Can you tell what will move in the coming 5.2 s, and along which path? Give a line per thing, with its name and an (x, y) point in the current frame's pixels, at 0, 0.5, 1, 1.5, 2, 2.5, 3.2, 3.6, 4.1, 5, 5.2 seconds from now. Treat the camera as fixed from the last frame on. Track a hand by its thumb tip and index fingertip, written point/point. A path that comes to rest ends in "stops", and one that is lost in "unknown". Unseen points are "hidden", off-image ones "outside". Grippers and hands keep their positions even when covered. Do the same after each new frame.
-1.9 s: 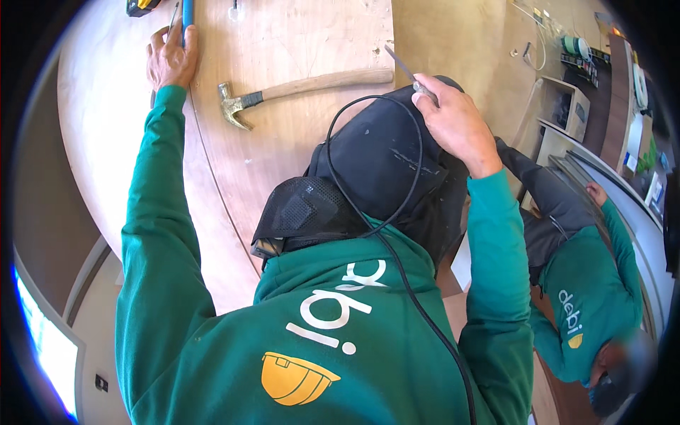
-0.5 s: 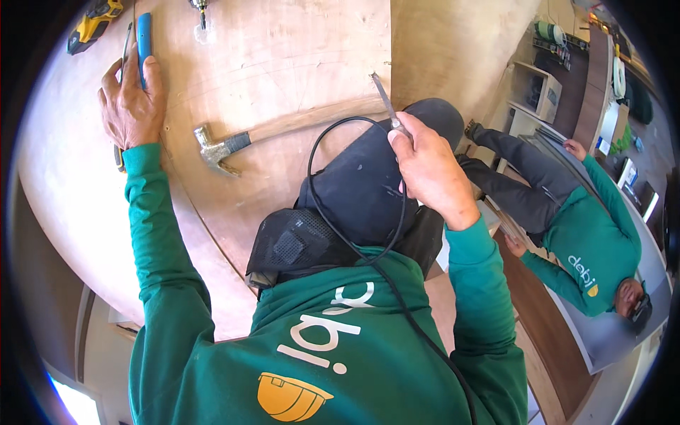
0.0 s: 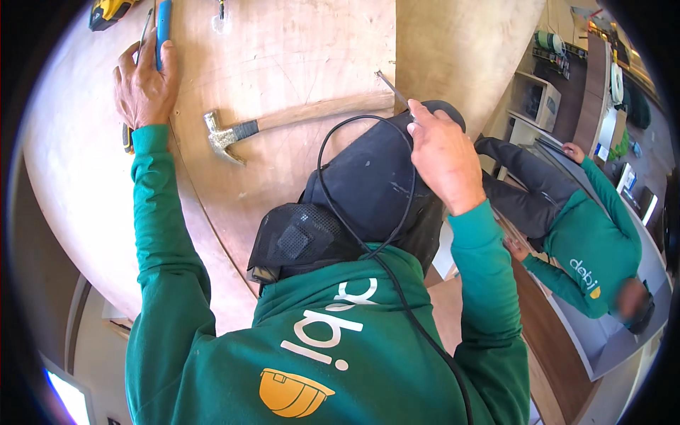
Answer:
wood-handled chisel: (410, 107) (403, 118) (415, 112) (416, 109) (404, 93) (236, 72) (254, 77) stops
screwdriver with black and yellow handle: (139, 53) (139, 53) (139, 53) (139, 53) (131, 74) (125, 94) (175, 130) (453, 138) (441, 131) (430, 113) (430, 110)
short blue tube: (164, 32) (164, 32) (164, 32) (164, 32) (145, 38) (108, 100) (163, 86) stops
left hand: (169, 44)/(156, 28) (169, 43)/(156, 27) (173, 43)/(155, 29) (174, 43)/(157, 28) (147, 58)/(134, 51) (117, 114)/(109, 110) (173, 130)/(188, 115) (380, 95)/(391, 77) (363, 83)/(363, 76) (396, 87)/(411, 97) (399, 84)/(416, 89)
right hand: (415, 127)/(417, 107) (408, 125)/(407, 107) (423, 122)/(419, 105) (425, 117)/(418, 101) (405, 107)/(398, 90) (261, 96)/(254, 65) (293, 199)/(309, 147) (471, 168)/(458, 161) (457, 155)/(455, 146) (455, 143)/(454, 121) (456, 133)/(457, 116)

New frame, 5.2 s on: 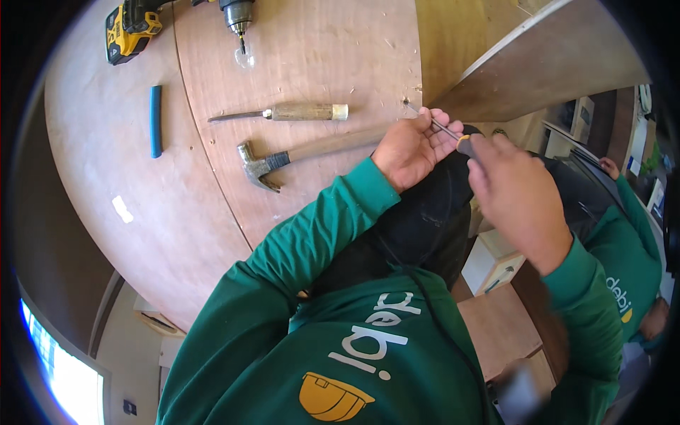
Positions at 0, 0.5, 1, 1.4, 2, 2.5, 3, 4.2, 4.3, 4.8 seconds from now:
screwdriver with black and yellow handle: (457, 138) (439, 124) (457, 134) (449, 120) hidden hidden (458, 100) (470, 92) (470, 95) (465, 106)
left hand: (426, 109)/(443, 115) (422, 108)/(426, 106) (428, 108)/(446, 116) (426, 102)/(423, 98) (393, 82)/(413, 78) (421, 87)/(431, 80) (430, 81)/(437, 78) (428, 75)/(429, 77) (423, 77)/(427, 79) (416, 95)/(415, 96)
right hand: (480, 166)/(481, 147) (465, 152)/(469, 151) (472, 163)/(477, 142) (459, 141)/(458, 127) (422, 136)/(418, 128) (444, 135)/(440, 121) (473, 100)/(463, 102) (468, 90)/(459, 97) (464, 99)/(459, 104) (444, 111)/(473, 131)

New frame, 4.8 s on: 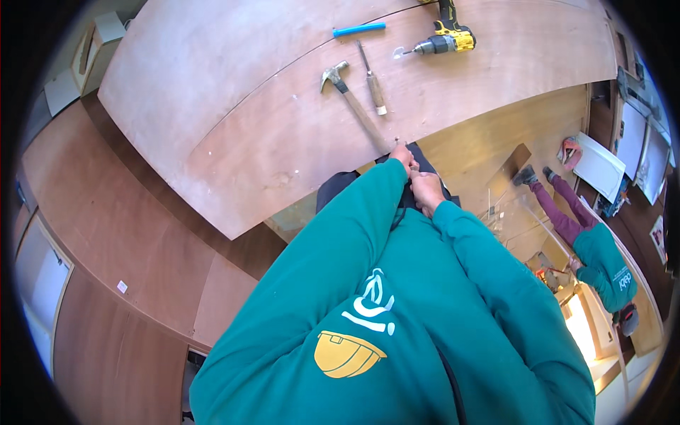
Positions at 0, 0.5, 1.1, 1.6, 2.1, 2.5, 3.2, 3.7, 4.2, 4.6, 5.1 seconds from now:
screwdriver with black and yellow handle: (411, 170) (416, 165) (417, 165) (417, 159) (417, 179) (388, 218) (406, 183) (414, 169) (401, 182) (396, 183) (405, 180)
left hand: (395, 144)/(395, 144) (408, 141)/(407, 146) (408, 141)/(407, 146) (406, 136)/(407, 140) (371, 148)/(376, 140) (388, 151)/(393, 137) (357, 139)/(363, 122) (357, 139)/(365, 122) (362, 135)/(370, 120) stops
right hand: (406, 159)/(404, 178) (416, 171)/(420, 170) (413, 163)/(419, 169) (414, 165)/(418, 159) (419, 184)/(415, 184) (389, 221)/(385, 218) (408, 195)/(411, 185) (418, 175)/(420, 174) (390, 189)/(393, 178) (399, 192)/(405, 183) (406, 189)/(411, 182)

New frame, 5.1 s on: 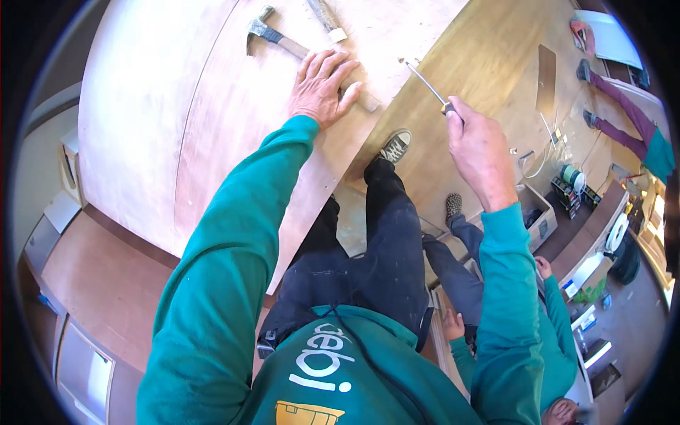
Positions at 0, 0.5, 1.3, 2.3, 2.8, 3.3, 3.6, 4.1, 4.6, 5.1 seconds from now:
screwdriver with black and yellow handle: (444, 104) (437, 99) (468, 78) (441, 116) (437, 92) (429, 92) (425, 93) (415, 124) (404, 211) (393, 232)
left hand: (359, 85)/(356, 61) (361, 85)/(357, 61) (360, 87)/(356, 63) (357, 84)/(353, 60) (359, 85)/(353, 61) (360, 87)/(355, 62) (361, 85)/(356, 61) (360, 84)/(356, 60) (356, 77)/(354, 57) (319, 92)/(326, 71)
right hand: (454, 115)/(455, 106) (444, 108)/(448, 103) (481, 78)/(470, 81) (452, 130)/(439, 125) (448, 99)/(452, 107) (434, 106)/(440, 111) (429, 105)/(428, 107) (415, 134)/(409, 123) (411, 221)/(414, 205) (395, 241)/(398, 229)

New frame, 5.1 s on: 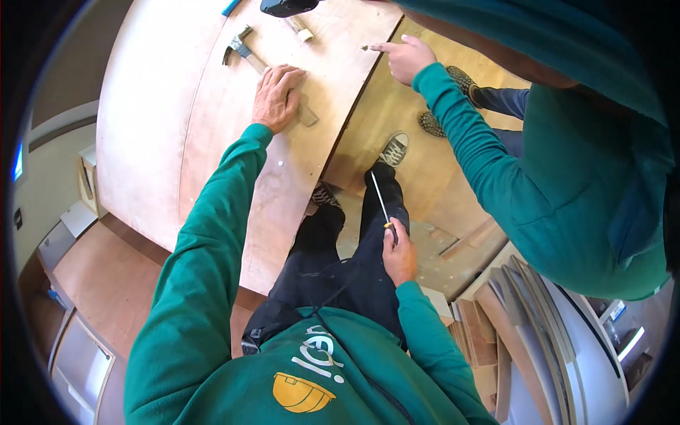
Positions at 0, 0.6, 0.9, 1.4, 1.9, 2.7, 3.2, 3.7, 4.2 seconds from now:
wood-handled chisel: (296, 25) (295, 18) (294, 15) (285, 12) stops
screwdriver with black and yellow handle: (387, 221) (401, 212) (404, 211) (407, 209) (403, 208) (443, 312) (425, 328) (450, 329) (474, 261)
left hand: (296, 89)/(301, 70) (313, 38)/(304, 22) (305, 46)/(301, 30) (318, 44)/(316, 27) (296, 75)/(287, 58) (267, 136)/(253, 99) (327, 175)/(315, 160) (428, 205)/(427, 189) (559, 201)/(558, 196)
right hand: (389, 230)/(393, 219) (401, 222)/(406, 209) (405, 221)/(409, 207) (405, 219)/(411, 205) (403, 218)/(408, 205) (434, 315)/(437, 306) (422, 321)/(420, 321) (450, 324)/(446, 326) (432, 301)/(428, 301)

